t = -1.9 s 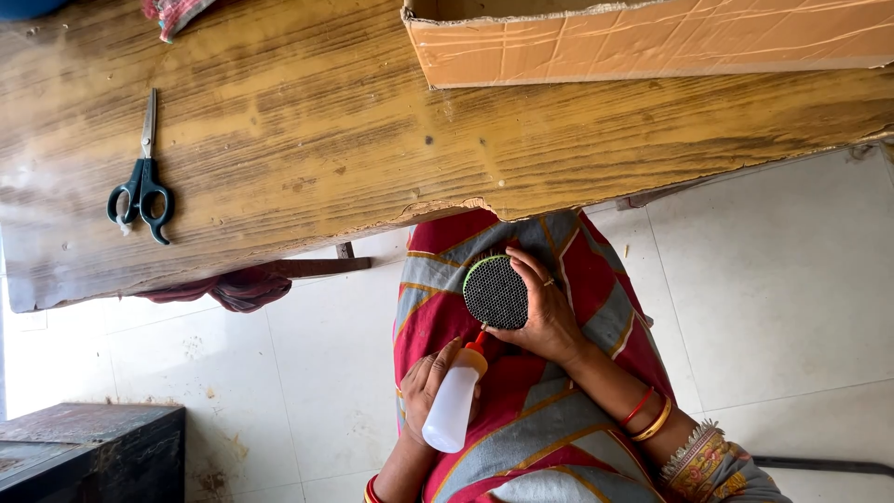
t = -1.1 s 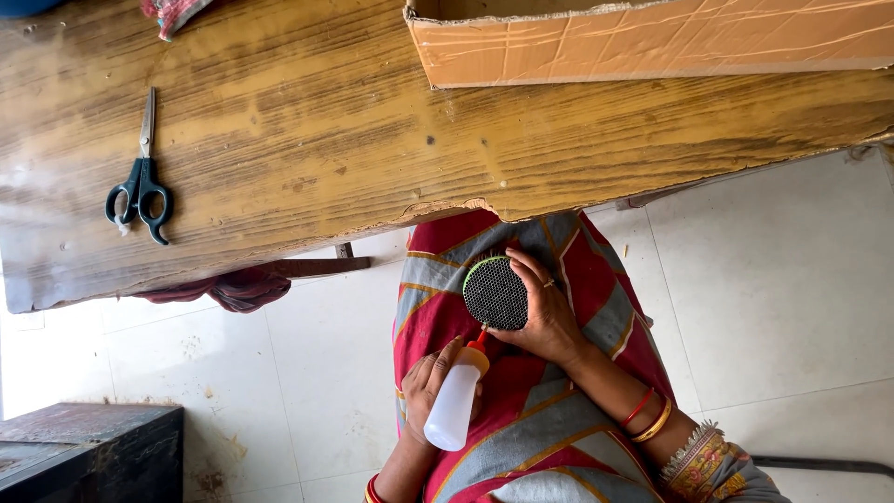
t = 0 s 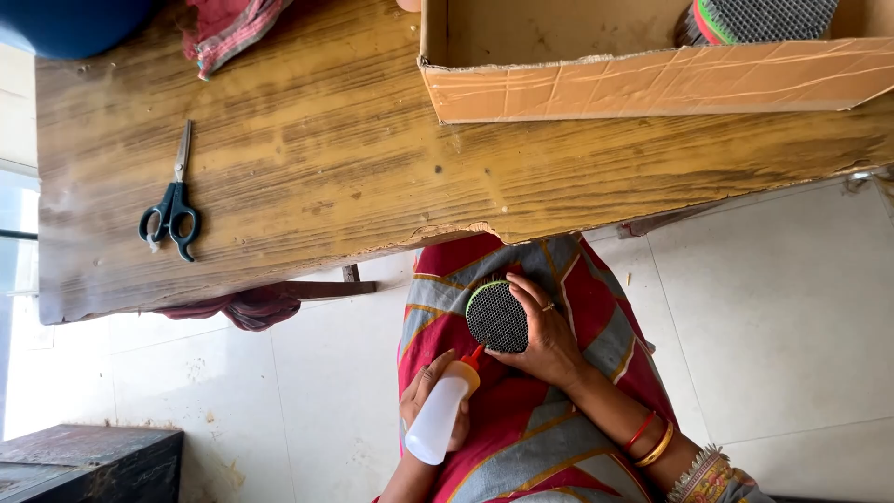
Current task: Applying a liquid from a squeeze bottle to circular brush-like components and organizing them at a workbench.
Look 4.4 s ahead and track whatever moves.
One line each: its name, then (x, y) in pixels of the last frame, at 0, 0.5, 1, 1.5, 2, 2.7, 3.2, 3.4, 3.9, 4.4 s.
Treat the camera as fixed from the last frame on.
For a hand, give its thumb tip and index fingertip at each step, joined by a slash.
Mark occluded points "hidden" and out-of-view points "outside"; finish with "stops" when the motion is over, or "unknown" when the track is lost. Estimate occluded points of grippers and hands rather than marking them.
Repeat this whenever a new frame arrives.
white squeeze bottle with red nozzle: (441, 411) (441, 378) (446, 377) (446, 379) (445, 381) (446, 386) stops
left hand: (463, 392)/(453, 359) (465, 358)/(442, 325) (467, 354)/(449, 329) (467, 356)/(449, 334) (469, 356)/(452, 336) (470, 363)/(453, 342) (471, 362)/(448, 331) stops

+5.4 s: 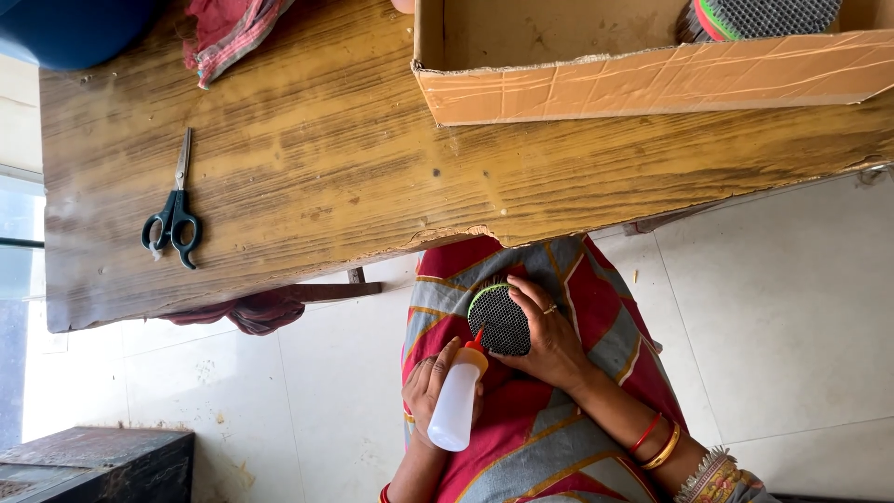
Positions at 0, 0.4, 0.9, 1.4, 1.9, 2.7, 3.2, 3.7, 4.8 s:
left hand: (482, 375)/(455, 338) (482, 381)/(456, 345) (473, 388)/(448, 350) (476, 382)/(452, 349) (477, 383)/(453, 351) (477, 388)/(455, 353) stops

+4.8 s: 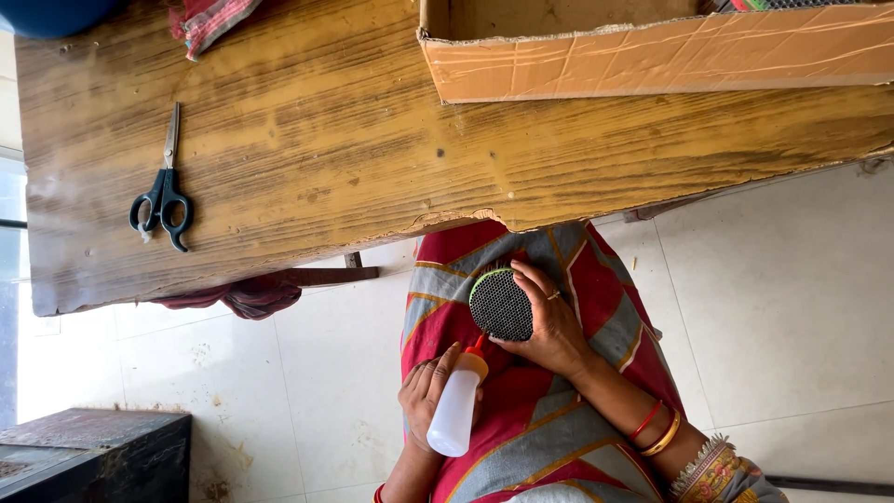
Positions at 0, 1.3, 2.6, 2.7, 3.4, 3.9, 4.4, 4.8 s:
white squeeze bottle with red nozzle: (457, 402) (445, 375) (450, 382) stops
left hand: (479, 380)/(456, 343) (467, 349)/(452, 333) (471, 359)/(448, 327) stops

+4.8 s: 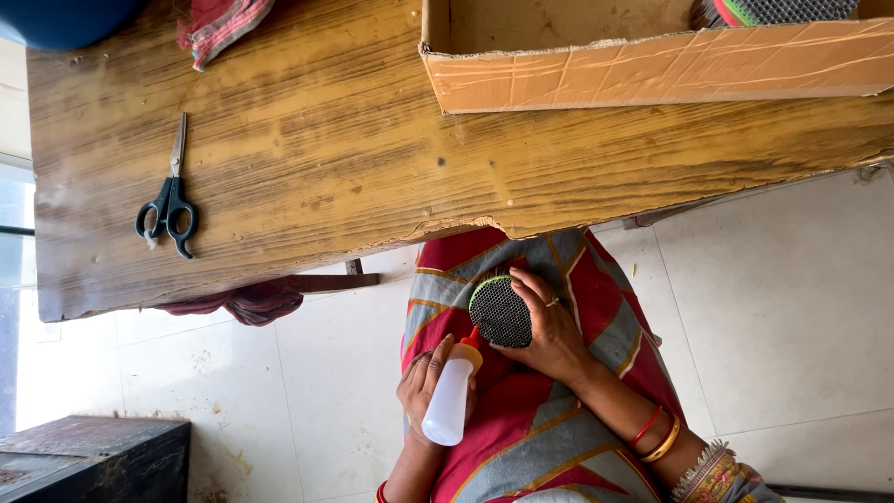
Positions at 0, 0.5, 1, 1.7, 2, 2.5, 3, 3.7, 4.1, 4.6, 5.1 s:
white squeeze bottle with red nozzle: (453, 393) (453, 395) (454, 398) (454, 398) (456, 404) (453, 405) (451, 405) (453, 406) (441, 408) (444, 381) (446, 382)

